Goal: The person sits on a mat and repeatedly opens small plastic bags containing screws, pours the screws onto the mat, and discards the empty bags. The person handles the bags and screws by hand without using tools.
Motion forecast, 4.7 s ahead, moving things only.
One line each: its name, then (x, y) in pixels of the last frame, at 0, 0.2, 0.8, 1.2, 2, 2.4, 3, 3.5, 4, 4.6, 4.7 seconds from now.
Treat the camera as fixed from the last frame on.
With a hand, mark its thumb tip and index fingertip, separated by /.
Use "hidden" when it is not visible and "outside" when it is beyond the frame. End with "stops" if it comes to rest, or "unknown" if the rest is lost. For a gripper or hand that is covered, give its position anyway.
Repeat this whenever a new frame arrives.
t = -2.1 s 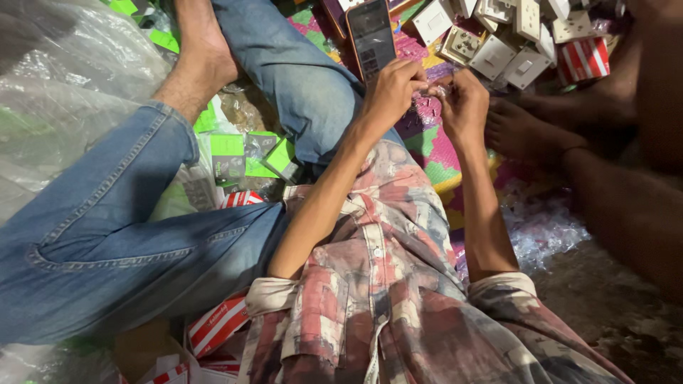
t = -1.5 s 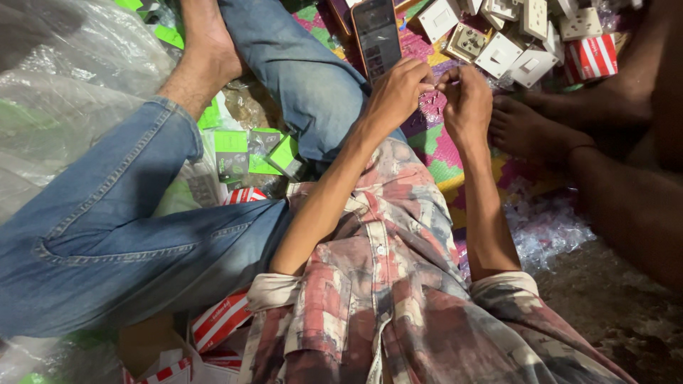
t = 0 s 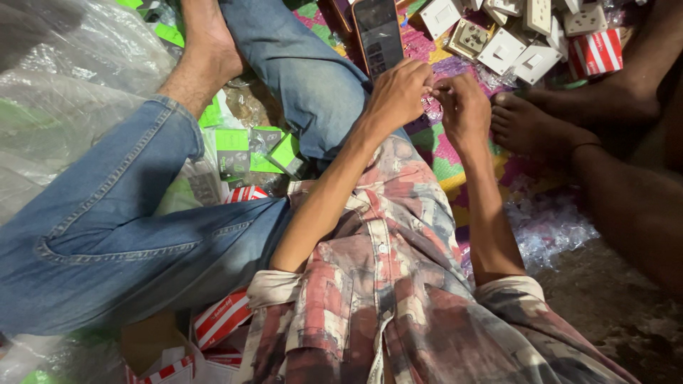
small clear plastic screw bag: (432, 90) (433, 92) (439, 98) (435, 93) (412, 80) hidden hidden hidden hidden hidden hidden
small clear plastic screw bag: hidden hidden hidden hidden hidden hidden (405, 99) (431, 99) (399, 105) (375, 96) (376, 95)
left hand: (425, 87)/(424, 84) (429, 92)/(426, 89) (440, 98)/(425, 86) (433, 93)/(430, 75) (418, 78)/(414, 73) (375, 45)/(383, 44) (273, 90)/(285, 93) (212, 104)/(229, 116) (390, 103)/(391, 94) (362, 97)/(363, 89) (362, 96)/(363, 89)
right hand: (435, 92)/(439, 87) (444, 96)/(446, 91) (457, 101)/(452, 94) (446, 87)/(451, 75) (302, 211)/(289, 178) (414, 114)/(427, 100) (403, 116)/(408, 111) (445, 91)/(440, 107) (405, 112)/(401, 118) (384, 105)/(386, 90) (384, 106)/(387, 89)

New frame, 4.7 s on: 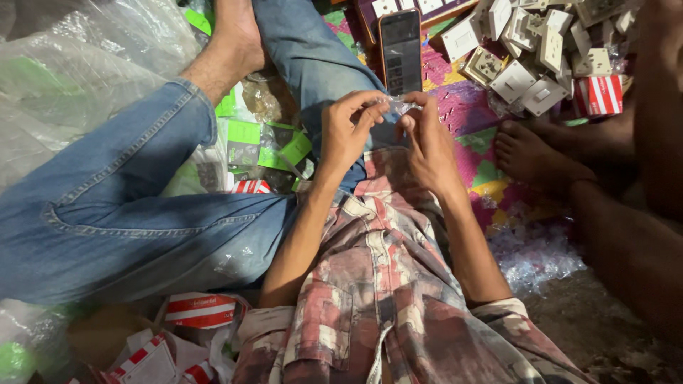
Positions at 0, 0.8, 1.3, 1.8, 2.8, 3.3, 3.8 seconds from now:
small clear plastic screw bag: (397, 106) (404, 104) (397, 102) (382, 103) (387, 122) (416, 117) (448, 107)
left hand: (384, 104)/(385, 98) (390, 108)/(394, 104) (387, 107)/(388, 97) (373, 101)/(378, 95) (380, 105)/(379, 110) (409, 107)/(411, 112) (448, 105)/(442, 96)
right hand: (403, 117)/(408, 101) (401, 117)/(412, 114) (399, 111)/(409, 107) (443, 94)/(450, 80) (394, 112)/(397, 117) (427, 116)/(429, 123) (454, 111)/(453, 115)

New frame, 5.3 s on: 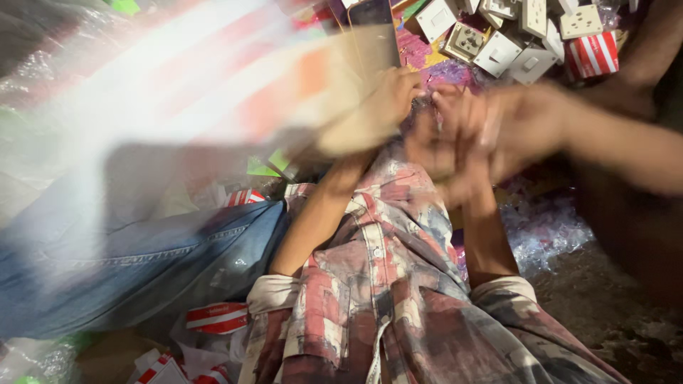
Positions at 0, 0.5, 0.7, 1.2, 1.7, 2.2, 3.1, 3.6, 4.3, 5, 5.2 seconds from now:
small clear plastic screw bag: (425, 94) (347, 109) (309, 116) (190, 139) hidden hidden hidden hidden hidden hidden hidden
small clear plastic screw bag: hidden hidden hidden hidden (390, 99) (395, 99) (404, 94) (369, 98) stops
left hand: (425, 91)/(422, 82) (313, 69)/(308, 69) (228, 116)/(219, 112) (196, 122)/(178, 118) (232, 121)/(217, 111) (258, 120)/(231, 115) (394, 104)/(383, 85) (359, 98)/(362, 94) (350, 100)/(352, 92) (352, 110)/(355, 94) (349, 109)/(355, 96)
right hand: (431, 93)/(434, 85) (443, 91)/(442, 89) (433, 94)/(431, 94) (404, 96)/(405, 88) (401, 98)/(411, 82) (403, 97)/(412, 93) (418, 95)/(421, 93) (397, 98)/(386, 93) (371, 111)/(375, 94) (365, 108)/(373, 101) (365, 106)/(374, 101)

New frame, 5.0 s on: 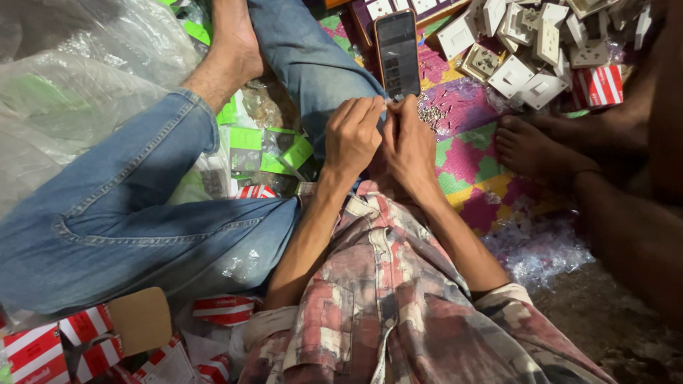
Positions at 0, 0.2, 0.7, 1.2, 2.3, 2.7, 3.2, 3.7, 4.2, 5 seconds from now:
small clear plastic screw bag: (388, 101) (388, 103) (379, 108) (374, 107) (406, 116) (416, 118) (434, 119) (431, 113) stops
left hand: (375, 113)/(380, 99) (371, 112)/(380, 101) (368, 108)/(375, 100) (373, 108)/(374, 110) (365, 122)/(370, 113) (415, 123)/(409, 121) (436, 114)/(431, 114) (433, 108)/(422, 107) (426, 114)/(420, 116) (431, 112)/(426, 113)
right hand: (387, 113)/(395, 107) (387, 111)/(396, 107) (443, 79)/(445, 80) (385, 112)/(383, 95) (355, 137)/(345, 119) (427, 113)/(414, 122) (446, 111)/(431, 118) (438, 113)/(432, 115) (438, 110)/(429, 118) (440, 111)/(425, 122)

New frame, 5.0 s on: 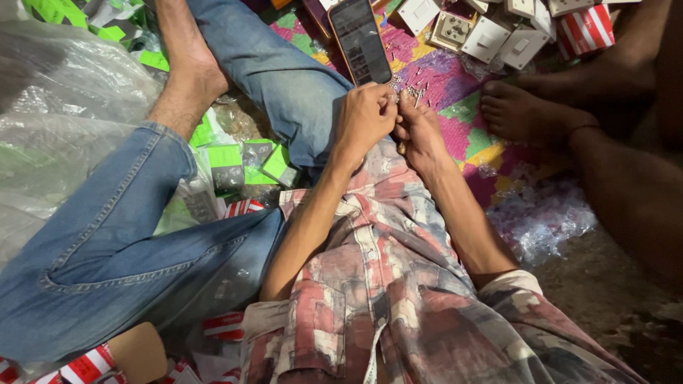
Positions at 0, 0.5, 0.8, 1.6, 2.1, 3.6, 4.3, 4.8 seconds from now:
small clear plastic screw bag: (396, 97) (364, 91) (294, 96) hidden hidden hidden hidden hidden
small clear plastic screw bag: hidden hidden hidden (389, 99) (403, 99) (349, 115) stops
left hand: (396, 96)/(392, 98) (362, 91)/(360, 86) (293, 101)/(290, 98) (230, 123)/(210, 107) (251, 105)/(222, 91) (345, 113)/(341, 110) (338, 118)/(340, 114) (337, 120)/(343, 114)
right hand: (406, 92)/(394, 107) (409, 81)/(419, 83) (409, 78)/(412, 76) (392, 105)/(398, 100) (414, 98)/(415, 100) (358, 123)/(359, 119) (352, 120)/(359, 119) (352, 118)/(353, 124)

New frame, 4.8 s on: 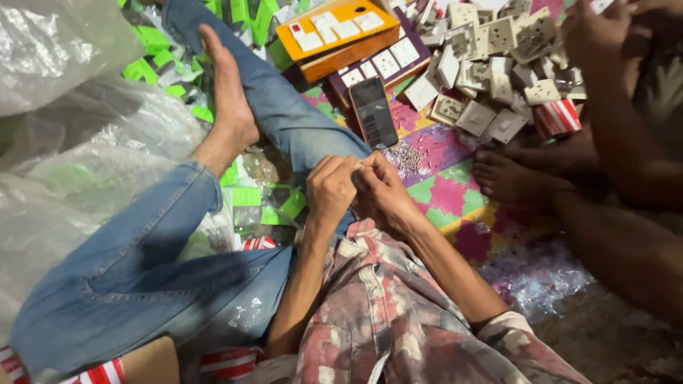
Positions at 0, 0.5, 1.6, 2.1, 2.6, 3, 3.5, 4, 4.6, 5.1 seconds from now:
small clear plastic screw bag: (360, 163) (359, 154) (347, 155) (406, 151) (416, 145) (413, 150) (417, 147) (373, 144) hidden hidden
small clear plastic screw bag: hidden hidden hidden hidden hidden hidden hidden hidden (398, 150) (414, 150)
left hand: (349, 166)/(354, 161) (353, 156)/(352, 152) (341, 157)/(341, 150) (399, 156)/(398, 149) (410, 151)/(410, 145) (394, 157)/(404, 148) (411, 148)/(407, 147) (372, 145)/(367, 144) (285, 163)/(276, 164) (328, 139)/(324, 143)
right hand: (361, 167)/(361, 172) (376, 149)/(376, 148) (370, 157)/(358, 156) (418, 148)/(403, 156) (425, 146)/(424, 144) (418, 151)/(422, 146) (424, 144)/(429, 144) (427, 136)/(428, 137) (390, 163)/(398, 163) (427, 149)/(427, 154)

